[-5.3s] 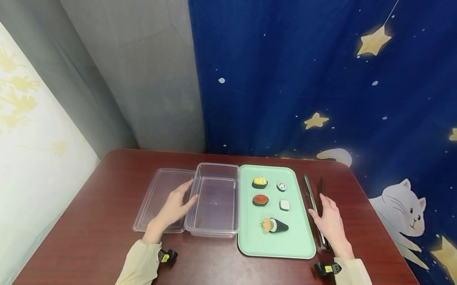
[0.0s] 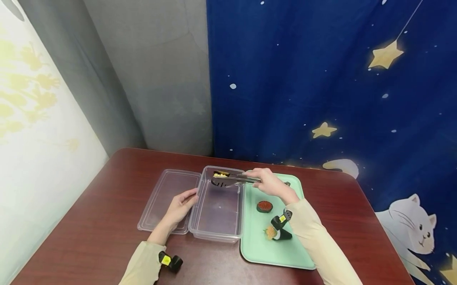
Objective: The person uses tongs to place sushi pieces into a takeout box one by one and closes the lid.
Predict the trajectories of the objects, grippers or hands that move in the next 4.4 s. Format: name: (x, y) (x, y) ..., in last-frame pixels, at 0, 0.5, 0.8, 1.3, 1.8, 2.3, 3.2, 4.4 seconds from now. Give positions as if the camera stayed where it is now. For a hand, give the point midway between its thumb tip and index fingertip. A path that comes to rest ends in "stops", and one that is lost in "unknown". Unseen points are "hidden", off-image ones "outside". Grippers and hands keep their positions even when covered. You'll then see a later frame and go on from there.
metal tongs: (244, 179) (240, 181) (240, 181) (237, 180) (238, 179) (250, 174) (290, 183) (308, 203)
yellow corn-topped sushi: (221, 177) (218, 183) (218, 184) stops
right hand: (244, 179) (239, 180) (240, 179) (235, 178) (235, 178) (250, 175) (293, 187) (309, 206)

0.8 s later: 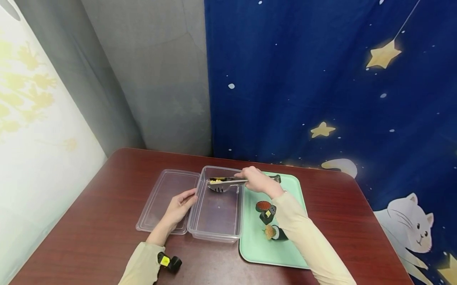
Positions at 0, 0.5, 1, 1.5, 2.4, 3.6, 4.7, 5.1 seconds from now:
metal tongs: (239, 180) (236, 180) (237, 179) (248, 174) (289, 182) (306, 202) (305, 198) (302, 189)
small round maki roll: (286, 194) (286, 194) (286, 194) (286, 194) (286, 194) (286, 194) (289, 185) (284, 175)
right hand: (239, 178) (234, 178) (234, 178) (249, 174) (292, 187) (308, 205) (307, 202) (303, 194)

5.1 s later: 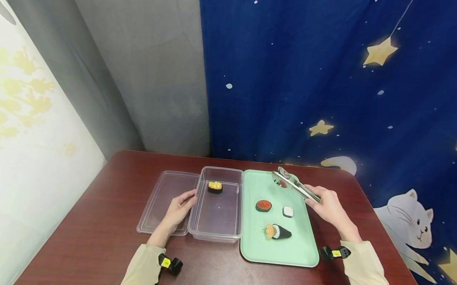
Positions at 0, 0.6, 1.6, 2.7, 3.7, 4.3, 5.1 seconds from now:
metal tongs: (301, 188) (275, 179) (250, 181) (246, 180) (262, 181) (289, 201) (289, 207)
small round maki roll: (283, 174) (256, 168) (228, 179) (229, 188) stops
right hand: (302, 193) (278, 184) (248, 181) (243, 180) (265, 183) (293, 204) (291, 210)

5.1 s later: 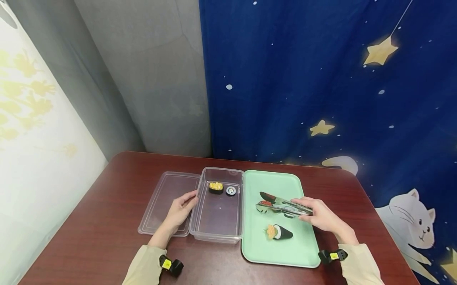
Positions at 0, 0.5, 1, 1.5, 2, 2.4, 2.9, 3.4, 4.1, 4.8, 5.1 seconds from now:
metal tongs: (290, 207) (289, 208) (291, 204) (291, 195) (278, 188) (260, 188) (243, 193) (237, 193) stops
red roe-topped sushi: (265, 205) (266, 203) (266, 199) (266, 188) (254, 182) (237, 184) (219, 191) (212, 195) (211, 198) (209, 200) (210, 204)
right hand: (291, 210) (292, 211) (293, 208) (294, 198) (283, 191) (263, 191) (244, 194) (236, 193) (229, 194) (230, 195) (234, 192)

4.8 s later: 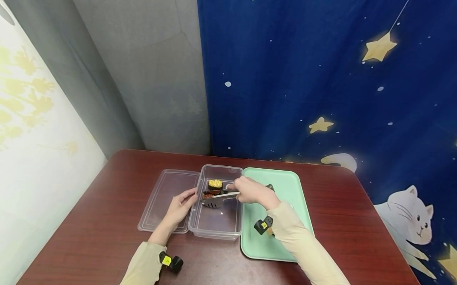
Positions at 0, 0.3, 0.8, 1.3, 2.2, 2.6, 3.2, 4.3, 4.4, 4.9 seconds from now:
metal tongs: (232, 192) (234, 189) (249, 181) (274, 183) (308, 204) (313, 212) (316, 212) (310, 214) (309, 212) (296, 200)
square white maki roll: (288, 209) (288, 209) (288, 209) (288, 209) (288, 209) (288, 209) (288, 209) (286, 208) (285, 206) (270, 194)
right hand: (229, 193) (233, 190) (250, 183) (276, 185) (310, 208) (317, 218) (319, 218) (314, 219) (312, 218) (298, 203)

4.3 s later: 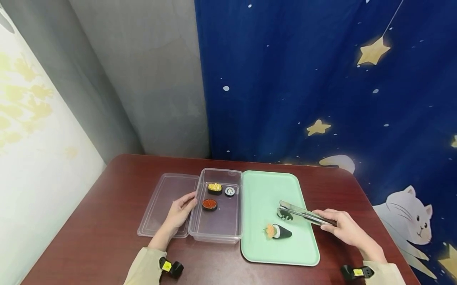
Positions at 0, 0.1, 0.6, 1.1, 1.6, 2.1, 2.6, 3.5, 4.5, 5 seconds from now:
metal tongs: (310, 215) (308, 214) (295, 201) (271, 191) (254, 189) (249, 192) (246, 193) (248, 192) (278, 194) (290, 206)
square white maki roll: (286, 210) (284, 208) (269, 196) (245, 186) (228, 190) (225, 199) (225, 202) (226, 206) stops
right hand: (314, 221) (312, 219) (298, 205) (273, 193) (255, 191) (248, 192) (245, 192) (246, 192) (279, 197) (293, 209)

